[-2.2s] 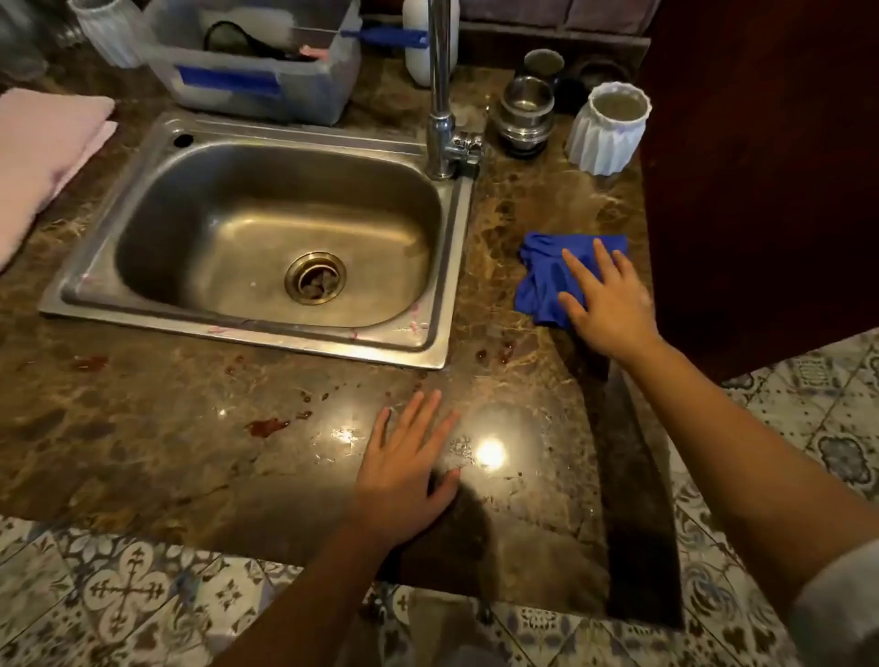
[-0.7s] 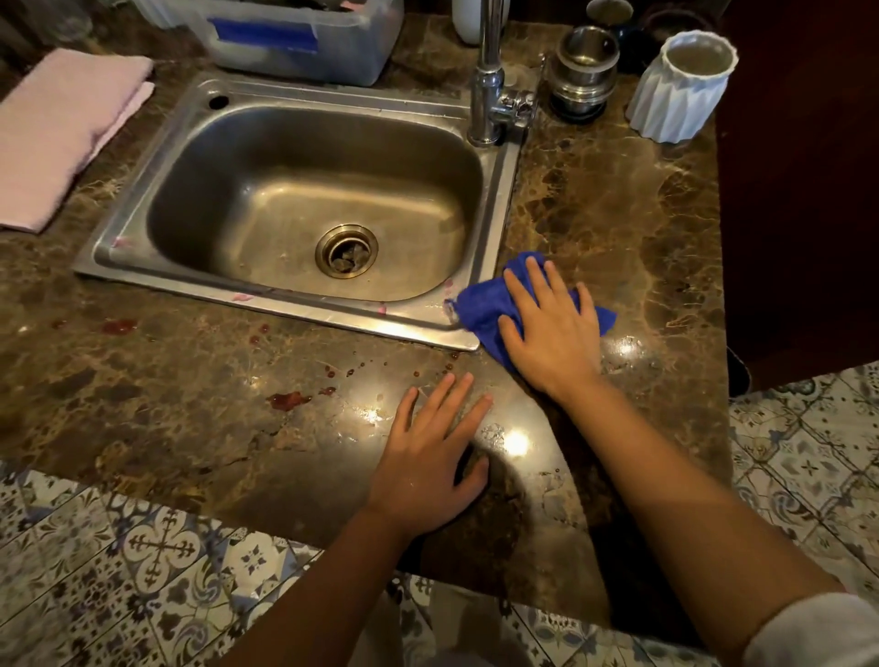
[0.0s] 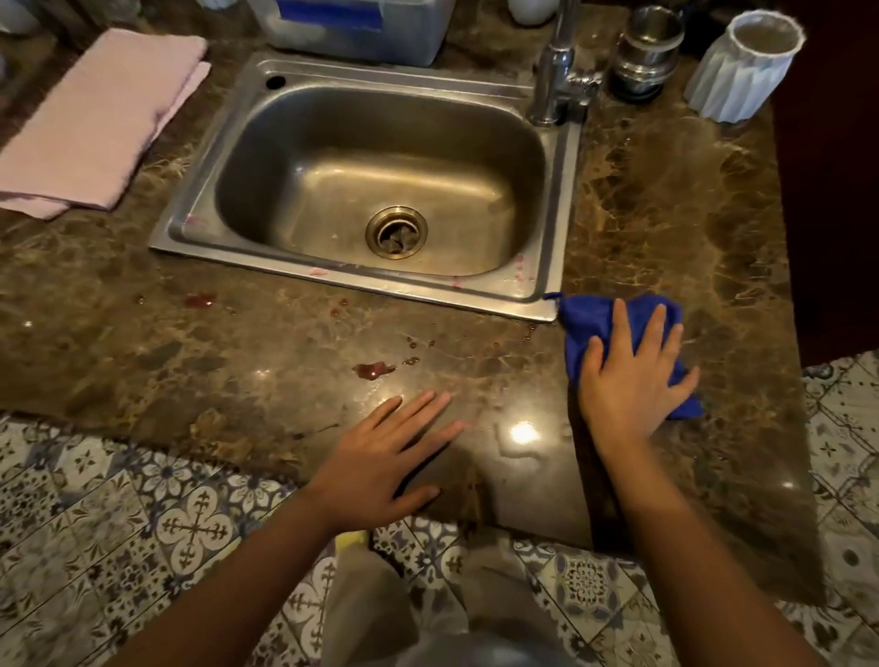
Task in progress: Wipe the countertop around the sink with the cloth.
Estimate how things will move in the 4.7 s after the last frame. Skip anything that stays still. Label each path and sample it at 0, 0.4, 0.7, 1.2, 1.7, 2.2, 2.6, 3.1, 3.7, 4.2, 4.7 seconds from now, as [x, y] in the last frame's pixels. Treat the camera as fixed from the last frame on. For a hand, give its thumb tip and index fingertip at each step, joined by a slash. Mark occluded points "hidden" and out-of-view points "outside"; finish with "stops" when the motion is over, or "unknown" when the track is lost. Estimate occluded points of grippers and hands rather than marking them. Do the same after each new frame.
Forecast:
blue cloth: [628, 349] [495, 376] [567, 392] [389, 352] [341, 334] [299, 311] [350, 333] [317, 328] [109, 267] [145, 276] [167, 323]
left hand: [442, 482]/[458, 418] [417, 487]/[439, 428] [354, 450]/[373, 390] [281, 433]/[275, 370] [384, 366]/[366, 303] [347, 331]/[313, 276] [360, 368]/[363, 333] [316, 363]/[336, 318] [110, 284]/[115, 246] [169, 304]/[166, 262] [150, 342]/[182, 316]
right hand: [592, 343]/[621, 307] [474, 393]/[476, 343] [530, 373]/[578, 348] [354, 342]/[400, 315] [405, 362]/[428, 322] [404, 364]/[426, 320] [405, 365]/[427, 323] [380, 350]/[412, 312] [266, 336]/[294, 296] stops

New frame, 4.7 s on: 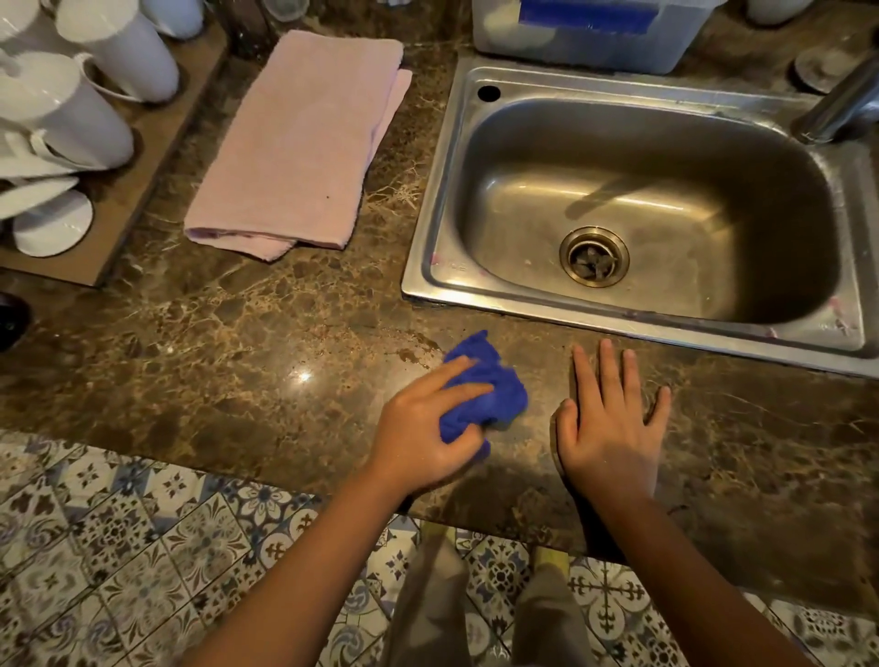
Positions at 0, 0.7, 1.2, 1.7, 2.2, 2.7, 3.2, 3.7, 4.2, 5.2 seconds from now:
blue cloth: [479, 392] [385, 331] [469, 403] [459, 350] [443, 249] [461, 275] [465, 275] [611, 320] [649, 325] [734, 317]
left hand: [473, 417]/[486, 381] [444, 367]/[411, 314] [490, 452]/[502, 411] [457, 361]/[464, 314] [483, 278]/[462, 243] [494, 298]/[474, 267] [519, 293]/[471, 261] [661, 336]/[633, 315] [567, 264]/[546, 223] [619, 271]/[589, 240]
right hand: [572, 400]/[585, 350] [574, 400]/[585, 350] [572, 401]/[582, 350] [573, 397]/[582, 347] [573, 404]/[584, 353] [570, 403]/[581, 353] [569, 403]/[581, 353] [703, 384]/[743, 324] [604, 296]/[613, 273] [720, 288]/[695, 272]

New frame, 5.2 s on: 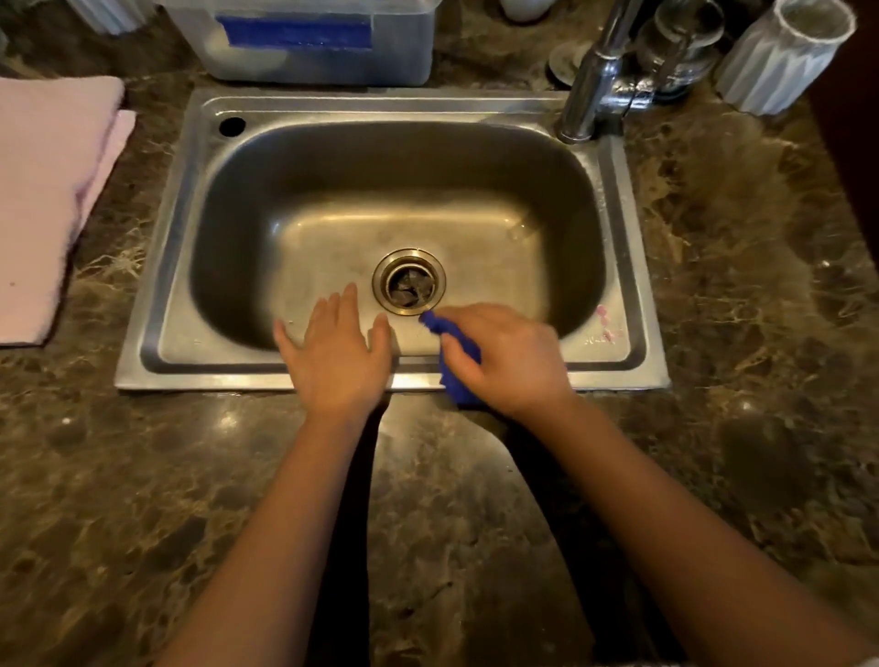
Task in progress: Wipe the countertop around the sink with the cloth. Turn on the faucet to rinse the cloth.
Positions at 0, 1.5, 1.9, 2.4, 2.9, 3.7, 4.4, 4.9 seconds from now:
blue cloth: [474, 358] [605, 388] [455, 390] [465, 385] [479, 370] [514, 336] [518, 339] [525, 354]
left hand: [376, 314]/[349, 282] [370, 324]/[353, 293] [361, 315]/[355, 281] [489, 412]/[476, 345] [492, 364]/[474, 335] [523, 320]/[491, 316] [526, 325]/[493, 318] [527, 334]/[498, 324]
right hand: [444, 332]/[436, 310] [549, 393]/[561, 355] [410, 388]/[399, 350] [494, 401]/[490, 344] [525, 381]/[517, 343] [683, 49]/[676, 51] [697, 56]/[685, 64] [522, 304]/[509, 305]

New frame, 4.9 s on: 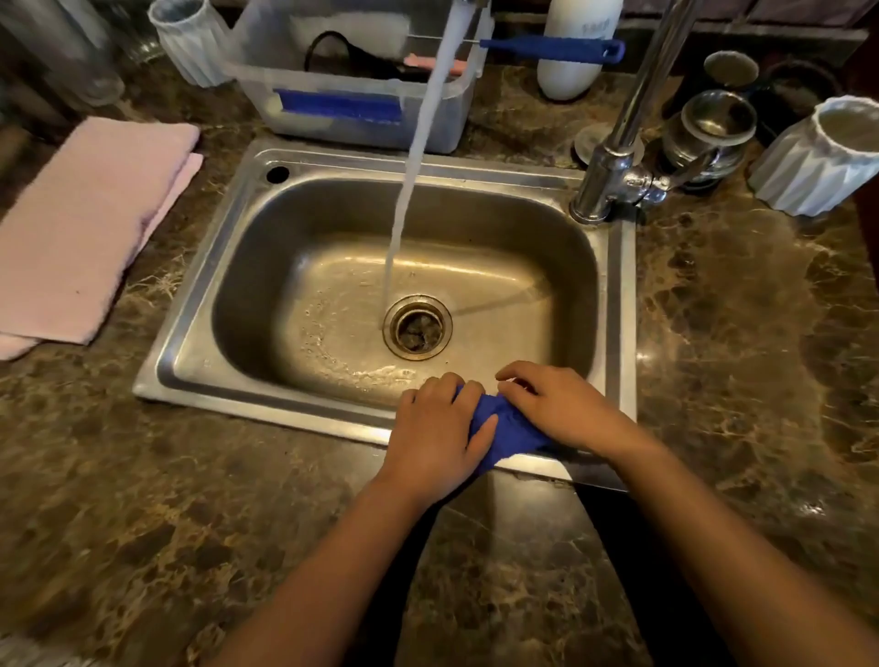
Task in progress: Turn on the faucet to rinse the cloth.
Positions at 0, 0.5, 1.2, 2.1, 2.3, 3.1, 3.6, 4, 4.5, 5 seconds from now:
blue cloth: [494, 428] [414, 295] [404, 265] [406, 236] [409, 265] [399, 253] [405, 257] [405, 240] [399, 242] [403, 248]
left hand: [494, 411]/[477, 392] [408, 298]/[396, 266] [386, 246]/[396, 221] [415, 184]/[410, 192] [415, 212]/[418, 231] [404, 191]/[409, 212] [416, 208]/[414, 216] [381, 183]/[400, 195] [398, 180]/[417, 197] [399, 225]/[403, 201]
right hand: [499, 379]/[491, 375] [416, 288]/[421, 265] [430, 242]/[429, 224] [418, 186]/[412, 197] [420, 200]/[403, 222] [403, 189]/[405, 208] [420, 200]/[406, 217] [414, 197]/[425, 190] [400, 167]/[398, 196] [412, 233]/[432, 228]

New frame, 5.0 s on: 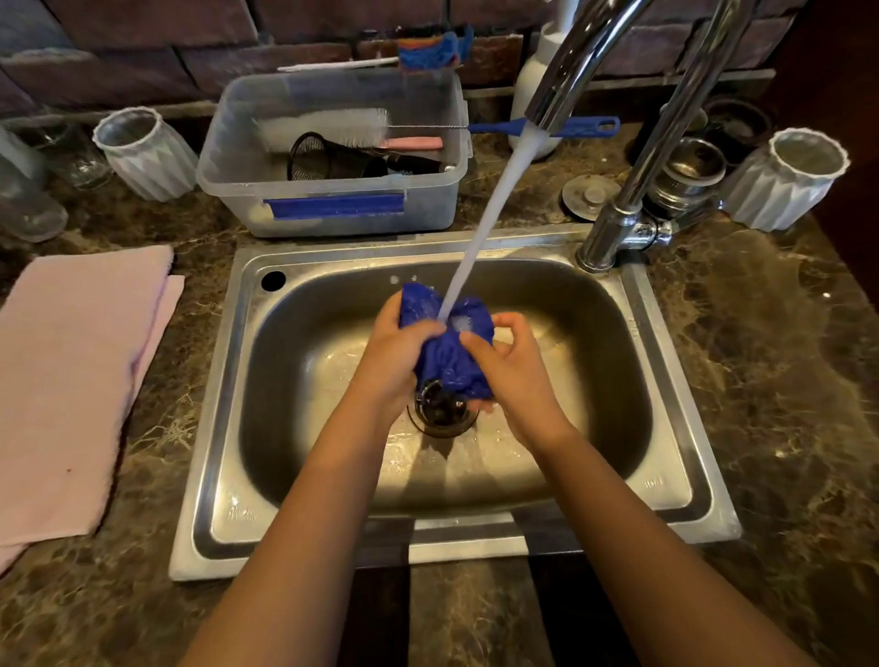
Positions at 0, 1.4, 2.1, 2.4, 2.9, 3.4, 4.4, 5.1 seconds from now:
blue cloth: [448, 341] [474, 326] [456, 325] [454, 322] [462, 320] [448, 317] [453, 319] [449, 340]
left hand: [439, 319]/[432, 292] [461, 322]/[472, 288] [454, 286]/[456, 290] [466, 276]/[457, 282] [443, 311]/[455, 295] [464, 273]/[452, 281] [420, 267]/[438, 272] [430, 295]/[444, 304]
right hand: [461, 327]/[474, 315] [479, 327]/[480, 309] [461, 268]/[462, 251] [451, 277]/[440, 291] [464, 302]/[484, 280] [478, 265]/[451, 280] [456, 259]/[437, 276] [446, 308]/[467, 288]

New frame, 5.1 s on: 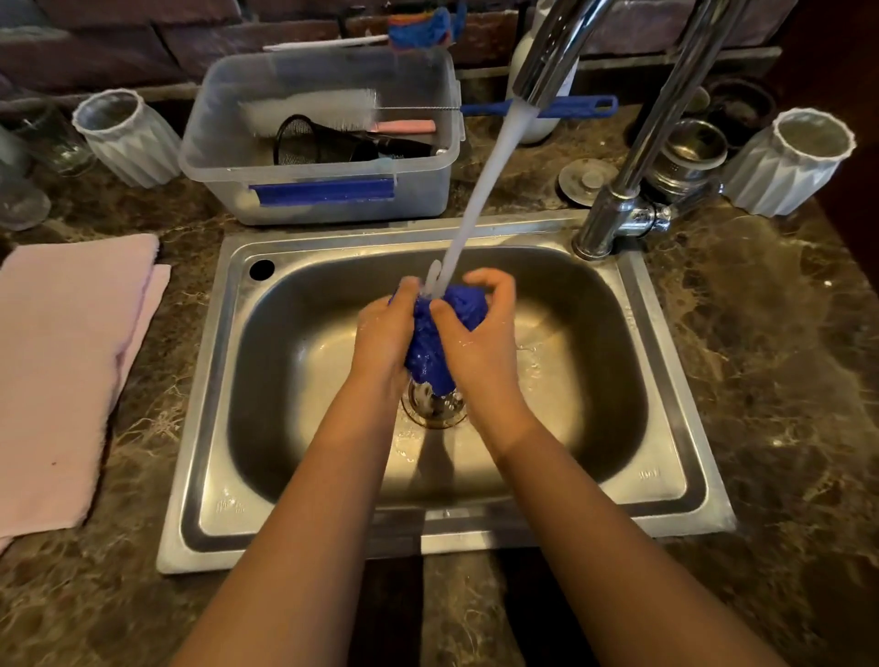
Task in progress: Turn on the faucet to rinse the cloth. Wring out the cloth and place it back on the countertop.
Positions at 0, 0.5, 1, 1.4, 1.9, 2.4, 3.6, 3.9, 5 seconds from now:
blue cloth: [439, 330] [448, 322] [457, 317] [449, 325] [455, 317] [441, 303] [437, 325] [443, 341] [451, 351]
left hand: [421, 284]/[435, 292] [436, 256]/[449, 263] [456, 275]/[461, 264] [433, 258]/[453, 271] [431, 285]/[453, 266] [467, 276]/[436, 242] [442, 312]/[438, 293] [436, 334]/[442, 308] [447, 343]/[434, 325]
right hand: [436, 297]/[458, 276] [450, 258]/[437, 275] [469, 266]/[441, 276] [449, 260]/[438, 273] [475, 266]/[457, 271] [422, 261]/[439, 249] [441, 301]/[448, 270] [553, 277]/[540, 269] [633, 219]/[702, 178]

